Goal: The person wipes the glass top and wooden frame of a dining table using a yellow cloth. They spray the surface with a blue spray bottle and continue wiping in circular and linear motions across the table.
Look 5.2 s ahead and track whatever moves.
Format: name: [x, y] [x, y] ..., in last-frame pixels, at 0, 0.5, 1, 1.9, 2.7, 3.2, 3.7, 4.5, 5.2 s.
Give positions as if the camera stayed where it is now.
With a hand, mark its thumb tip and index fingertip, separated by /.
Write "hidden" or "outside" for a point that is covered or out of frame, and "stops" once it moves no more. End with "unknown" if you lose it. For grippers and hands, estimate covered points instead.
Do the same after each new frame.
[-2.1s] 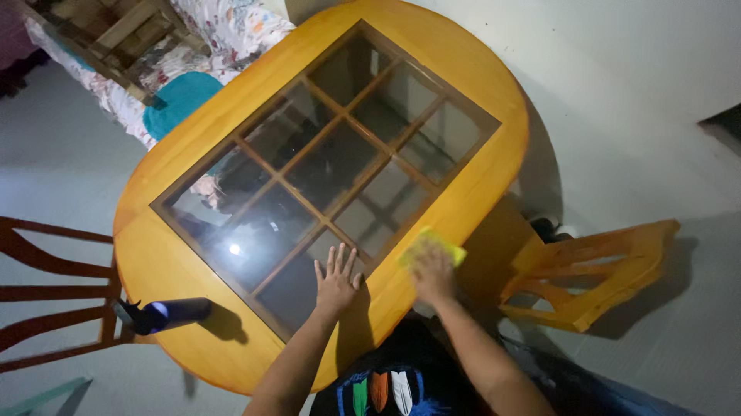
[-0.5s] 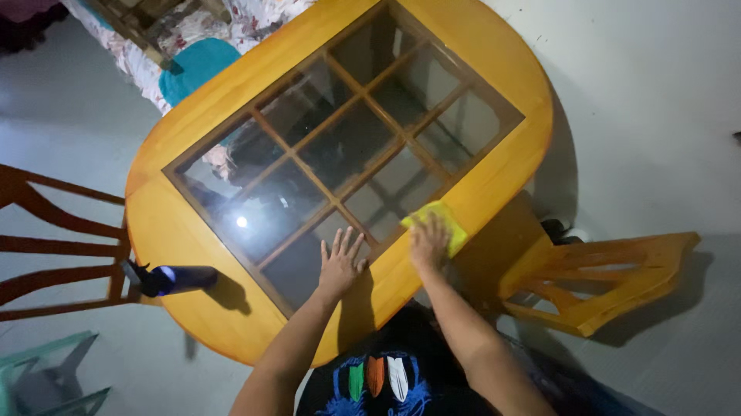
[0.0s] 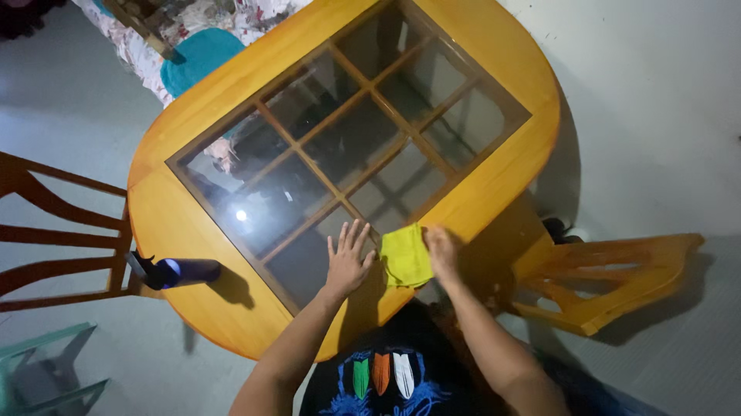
yellow cloth: [406, 255] [403, 264] [403, 227] [389, 230] [389, 174] [373, 192] [351, 190] [351, 149] [342, 122]
left hand: [372, 254]/[367, 225] [364, 255]/[357, 228] [364, 257]/[357, 230] [341, 242]/[330, 215] [335, 229]/[322, 206] [337, 228]/[322, 205] [319, 204]/[301, 185] [327, 207]/[295, 176] [321, 190]/[288, 167]
right hand: [427, 232]/[431, 223] [381, 266]/[380, 240] [387, 222]/[392, 197] [379, 233]/[373, 216] [375, 179]/[371, 161] [360, 205]/[353, 184] [342, 205]/[329, 190] [341, 165]/[331, 154] [330, 139]/[324, 123]

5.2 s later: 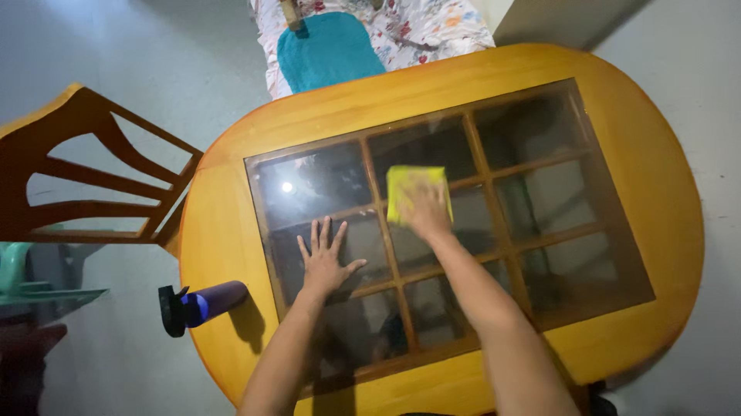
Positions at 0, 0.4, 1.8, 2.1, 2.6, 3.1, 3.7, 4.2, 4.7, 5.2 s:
yellow cloth: [418, 194] [370, 211] [345, 200] [383, 201] [377, 245] [347, 267] [357, 234] [370, 204] [373, 180] [296, 198]
left hand: [365, 263]/[343, 222] [364, 261]/[342, 223] [365, 260]/[341, 229] [358, 272]/[342, 241] [341, 305]/[334, 276] [322, 305]/[315, 277] [301, 293]/[299, 265] [306, 283]/[303, 258] [304, 269]/[299, 247] [308, 263]/[298, 241]
right hand: [397, 206]/[399, 185] [360, 224]/[350, 206] [331, 214]/[321, 197] [363, 210]/[362, 186] [363, 257]/[364, 236] [328, 281]/[327, 257] [337, 238]/[350, 216] [350, 213]/[360, 192] [359, 191]/[367, 167] [293, 216]/[285, 192]

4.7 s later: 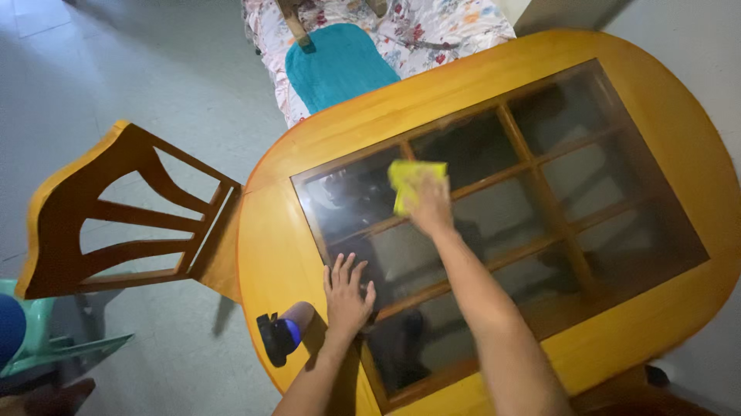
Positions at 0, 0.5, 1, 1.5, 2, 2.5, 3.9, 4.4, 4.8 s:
yellow cloth: [417, 187] [349, 214] [330, 183] [385, 187] [395, 212] [347, 252] [375, 264] [428, 255] [389, 311]
left hand: [370, 282]/[362, 262] [374, 276]/[361, 255] [367, 277]/[360, 261] [370, 288]/[366, 264] [371, 309]/[366, 283] [368, 312]/[362, 291] [359, 354]/[356, 322] [365, 355]/[353, 325] [358, 358]/[355, 328]
right hand: [405, 199]/[409, 176] [348, 231]/[338, 209] [312, 197]/[312, 174] [367, 198]/[374, 176] [381, 226]/[388, 202] [343, 277]/[337, 256] [359, 285]/[362, 258] [405, 270]/[413, 246] [393, 329]/[379, 315]

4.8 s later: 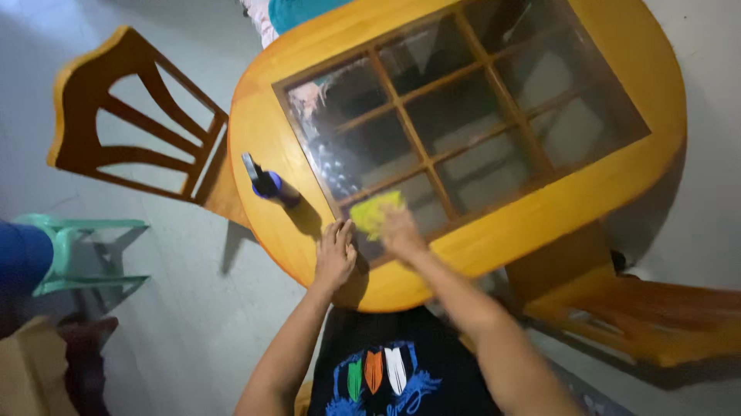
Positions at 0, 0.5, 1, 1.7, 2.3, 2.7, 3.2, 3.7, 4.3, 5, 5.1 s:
yellow cloth: [379, 215] [365, 230] [398, 205] [385, 237] [425, 236] [430, 246] [440, 255] [414, 250] [420, 250] [464, 237] [481, 220]
left hand: [352, 248]/[348, 223] [353, 250]/[350, 227] [356, 253]/[354, 227] [357, 248]/[365, 227] [361, 250]/[369, 229] [365, 251]/[379, 225] [381, 251]/[381, 221] [381, 254]/[386, 222] [384, 253]/[389, 219] [395, 245]/[401, 215] [400, 243]/[408, 213]
right hand: [382, 230]/[370, 220] [363, 259]/[356, 238] [380, 221]/[385, 196] [369, 255]/[375, 236] [398, 243]/[415, 222] [404, 250]/[420, 232] [412, 266]/[424, 241] [396, 263]/[403, 241] [399, 261]/[408, 239] [446, 242]/[467, 225] [460, 223]/[483, 207]

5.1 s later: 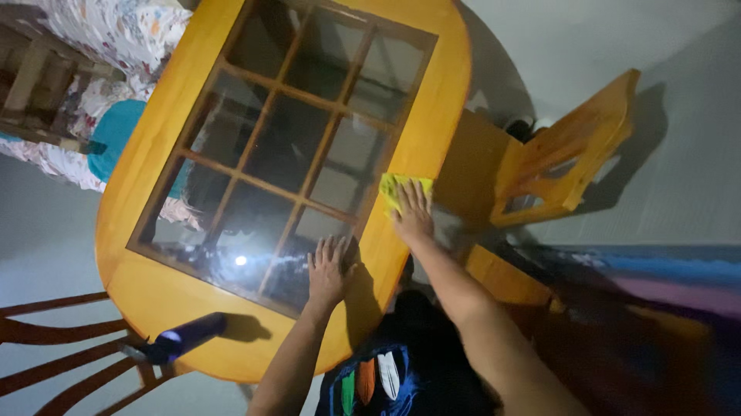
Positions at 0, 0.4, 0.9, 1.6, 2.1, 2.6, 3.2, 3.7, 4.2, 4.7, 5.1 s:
yellow cloth: [406, 194] [400, 212] [396, 211] [426, 170] [372, 211] [386, 197] [373, 228] [337, 303] [342, 310] [341, 318] [300, 316]
left hand: [355, 266]/[343, 237] [361, 245]/[348, 219] [365, 244]/[351, 217] [363, 247]/[348, 219] [365, 247]/[344, 217] [347, 282]/[331, 256] [345, 296]/[333, 268] [372, 315]/[363, 284] [372, 334]/[371, 304] [363, 335]/[362, 306] [319, 330]/[315, 304]
right hand: [393, 209]/[400, 183] [392, 230]/[394, 203] [388, 230]/[389, 206] [411, 189]/[420, 165] [365, 234]/[361, 207] [372, 217]/[375, 191] [357, 247]/[361, 220] [373, 290]/[368, 278] [361, 314]/[362, 301] [345, 330]/[343, 318] [319, 341]/[317, 326]

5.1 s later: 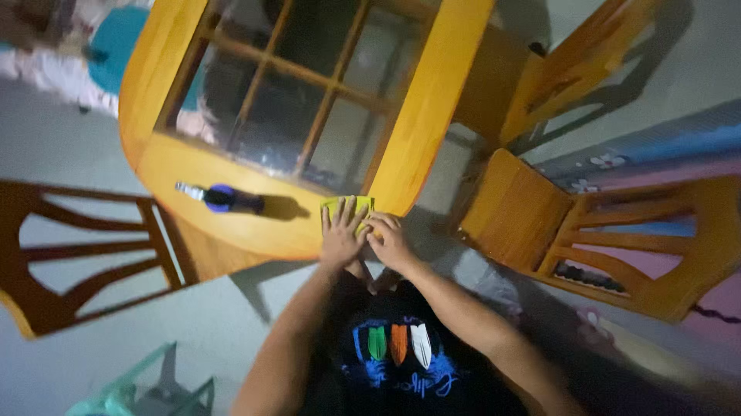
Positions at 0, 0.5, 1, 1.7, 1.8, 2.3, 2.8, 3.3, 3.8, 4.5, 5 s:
yellow cloth: [347, 216] [353, 224] [254, 262] [210, 183] [230, 183] [346, 214] [340, 217] [341, 223] [324, 226] [304, 212] [289, 215]
blue spray bottle: [222, 199] [222, 199] [237, 229] [350, 244] [349, 254] [386, 263] [400, 260] [398, 251] [375, 228] [359, 224] [326, 217]
left hand: [368, 228]/[362, 204] [371, 241]/[369, 216] [282, 273]/[273, 250] [204, 190]/[199, 174] [225, 192]/[223, 177] [361, 233]/[358, 206] [368, 234]/[359, 207] [362, 235]/[358, 212] [345, 236]/[339, 214] [327, 221]/[314, 203] [313, 222]/[299, 212]
right hand: [370, 237]/[366, 222] [359, 241]/[355, 223] [238, 257]/[236, 212] [330, 207]/[341, 209] [323, 215]/[337, 221] [379, 226]/[384, 230] [392, 230]/[395, 233] [385, 226]/[391, 224] [365, 210]/[368, 207] [354, 211]/[358, 205] [323, 205]/[328, 193]

